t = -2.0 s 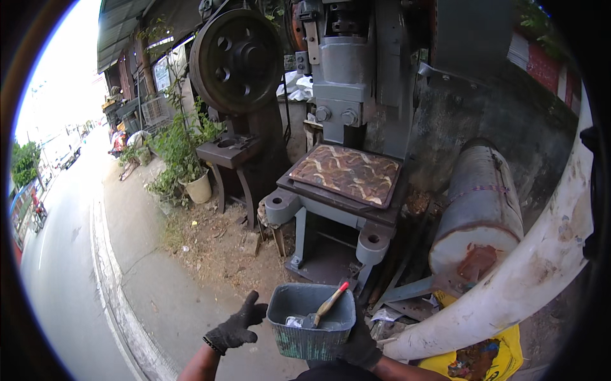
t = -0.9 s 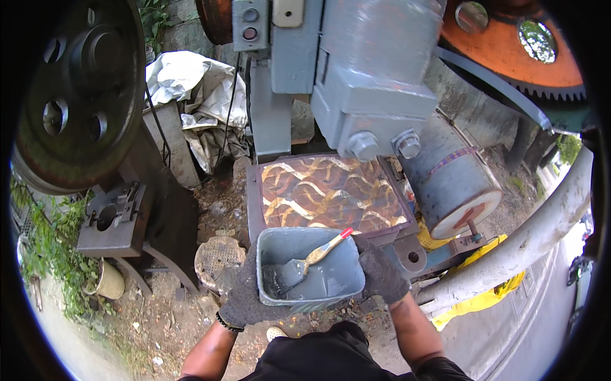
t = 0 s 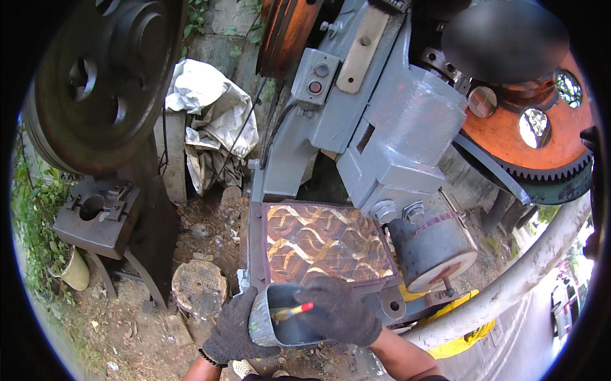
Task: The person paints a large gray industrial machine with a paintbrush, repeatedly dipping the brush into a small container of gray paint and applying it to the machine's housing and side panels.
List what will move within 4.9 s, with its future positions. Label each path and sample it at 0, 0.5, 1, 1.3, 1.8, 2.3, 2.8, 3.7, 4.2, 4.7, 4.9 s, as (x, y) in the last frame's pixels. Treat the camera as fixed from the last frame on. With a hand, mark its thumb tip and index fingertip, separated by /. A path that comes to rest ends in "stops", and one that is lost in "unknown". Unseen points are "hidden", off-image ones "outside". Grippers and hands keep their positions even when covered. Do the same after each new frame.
gray plastic paint container: (284, 316) (309, 342) (340, 321) (319, 294) (302, 261) (315, 256) (310, 247) stops
paintbrush with red-tipped wooden handle: (286, 313) (321, 346) (378, 315) (365, 304) (348, 289) (353, 274) (352, 261) (358, 253) (361, 262) (360, 257) (364, 263)
left hand: (281, 349)/(255, 290) (308, 369)/(283, 316) (314, 348)/(304, 294) (295, 326)/(287, 263) (279, 291)/(285, 234) (287, 283)/(302, 236) (287, 272)/(302, 227) (287, 276)/(301, 231) (289, 272)/(301, 227) stops
right hand: (307, 320)/(297, 303) (326, 350)/(320, 337) (397, 319)/(389, 313) (384, 295)/(384, 298) (363, 281)/(362, 281) (366, 269)/(365, 271) (359, 258)/(360, 258) (360, 254)/(368, 249) (367, 273)/(368, 261) (367, 257)/(369, 256) (377, 257)/(377, 261)

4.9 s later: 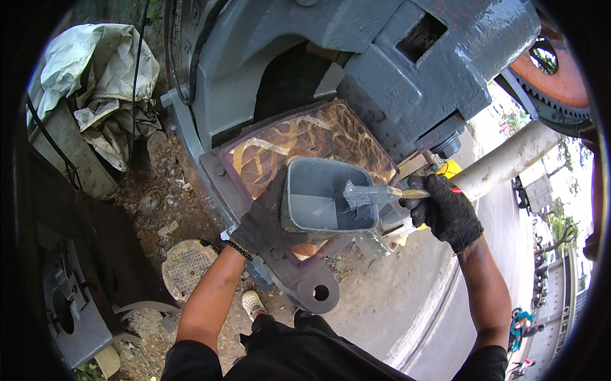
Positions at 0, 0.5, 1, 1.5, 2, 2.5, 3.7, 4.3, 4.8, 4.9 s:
paintbrush with red-tipped wooden handle: (401, 193) (417, 196) (411, 195) (420, 187) (427, 199) (356, 204) (345, 215) (371, 193) (376, 204) (393, 194)
left hand: (309, 231)/(292, 168) (307, 238)/(288, 170) (311, 239)/(290, 168) (268, 195)/(255, 168) (279, 194)/(280, 174) (317, 242)/(289, 162) (323, 236)/(301, 167) (322, 238)/(298, 167) stops
right hand: (422, 188)/(411, 184) (432, 191)/(423, 184) (446, 185)/(430, 187) (448, 183)/(436, 190) (459, 193)/(437, 195) (349, 215)/(349, 197) (338, 223)/(332, 206) (372, 204)/(369, 191) (368, 215)/(358, 196) (385, 208)/(378, 188)

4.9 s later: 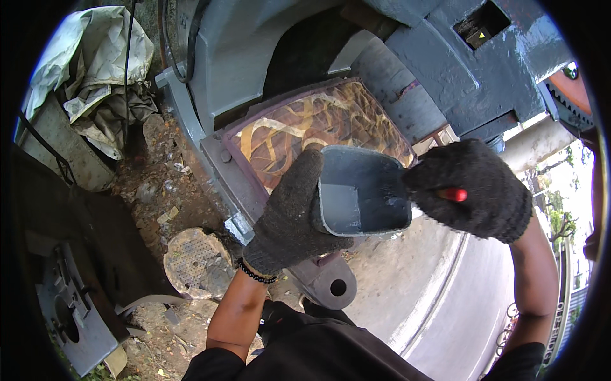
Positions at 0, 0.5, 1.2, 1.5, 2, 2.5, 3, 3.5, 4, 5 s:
gray plastic paint container: (362, 191) (352, 191) (363, 192) (351, 191) (362, 192) (351, 194) (344, 190) (332, 190) (345, 196) (345, 196)
paintbrush with red-tipped wooden handle: (434, 192) (376, 197) (429, 180) (377, 198) (448, 175) (444, 198) (420, 203) (397, 204) (407, 218) (414, 242)
left hand: (344, 232)/(318, 154) (347, 235)/(318, 158) (345, 234)/(317, 157) (344, 234)/(317, 157) (345, 235)/(313, 155) (326, 224)/(313, 154) (342, 240)/(319, 150) (328, 238)/(296, 154) (352, 186)/(365, 176) (348, 142)/(351, 131)
right hand: (426, 207)/(417, 184) (369, 208)/(368, 195) (444, 170)/(431, 158) (374, 205)/(369, 192) (473, 156)/(461, 160) (479, 193)/(460, 202) (440, 213)/(431, 204) (416, 210)/(405, 202) (421, 226)/(411, 218) (429, 252)/(420, 249)

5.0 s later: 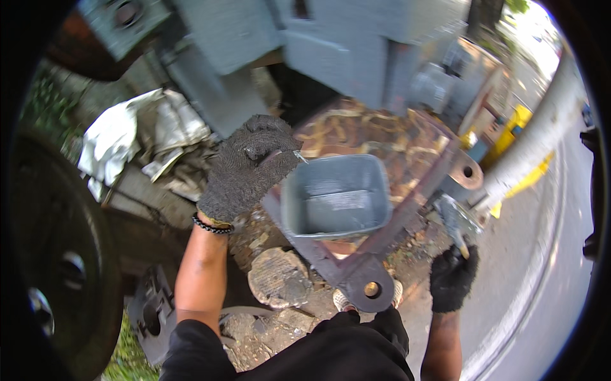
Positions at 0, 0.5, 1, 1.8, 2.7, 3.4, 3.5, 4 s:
gray plastic paint container: (336, 197) (336, 197) (336, 197) (336, 197) (336, 197) (335, 204) (337, 201) (351, 215)
paintbrush with red-tipped wooden handle: (457, 236) (468, 201) (513, 194) (496, 199) (471, 214) (483, 207) (481, 205) (431, 200)
left hand: (294, 161)/(295, 150) (184, 222)/(183, 210) (201, 230)/(200, 229) (244, 269)/(260, 258) (268, 254)/(266, 255) (310, 239)/(280, 188) (325, 240)/(298, 182) (352, 251)/(320, 189)
right hand: (476, 246)/(463, 245) (482, 217)/(468, 217) (524, 221)/(509, 215) (513, 219)/(491, 213) (501, 220)/(482, 207) (518, 216)/(499, 197) (521, 210)/(500, 190) (460, 204)/(452, 190)

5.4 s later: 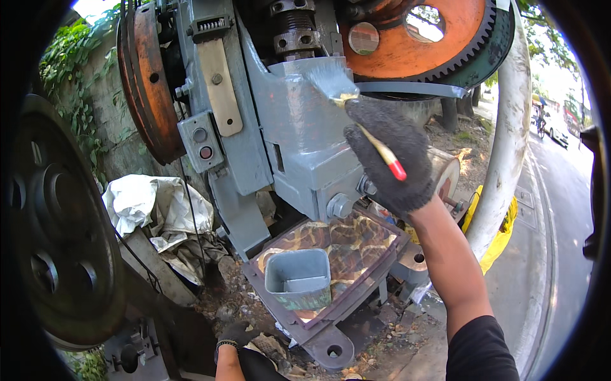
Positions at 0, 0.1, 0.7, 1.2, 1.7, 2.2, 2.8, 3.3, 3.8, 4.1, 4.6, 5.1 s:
paintbrush with red-tipped wooden handle: (359, 122) (357, 162) (361, 91) (346, 101) (340, 170) (308, 54) (307, 131) (307, 152) (295, 59) (296, 145) (268, 66) (280, 223)
left hand: (258, 330)/(245, 321) (259, 328)/(245, 319) (255, 327)/(243, 322) (256, 324)/(244, 317) (247, 292)/(242, 289) (257, 291)/(248, 284) (237, 283)/(229, 282) (231, 281)/(224, 281) stops
right hand: (355, 151)/(350, 126) (352, 171)/(348, 151) (353, 98)/(355, 79) (336, 97)/(342, 92) (337, 179)/(332, 163) (299, 72)/(291, 49) (299, 144)/(298, 122) (311, 176)/(298, 157) (297, 79)/(292, 63) (309, 167)/(292, 151) (265, 79)/(264, 62) (274, 216)/(272, 203)

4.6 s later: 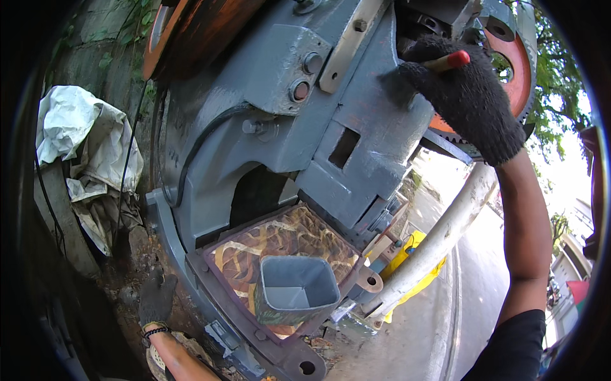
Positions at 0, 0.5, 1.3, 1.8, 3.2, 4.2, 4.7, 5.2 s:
paintbrush with red-tipped wooden handle: (425, 70) (354, 230) (384, 198) (451, 145) (455, 142) (352, 276) (299, 282) (354, 253)
left hand: (173, 280)/(158, 273) (174, 277)/(159, 269) (169, 277)/(153, 269) (174, 279)/(160, 276) (169, 294)/(156, 290) (173, 277)/(165, 270) (180, 280)/(167, 272) (186, 277)/(178, 271)
right hand: (415, 77)/(417, 61) (346, 219)/(347, 203) (382, 214)/(379, 192) (437, 163)/(446, 135) (450, 152)/(447, 135) (349, 286)/(343, 269) (296, 292)/(293, 282) (349, 249)/(349, 246)

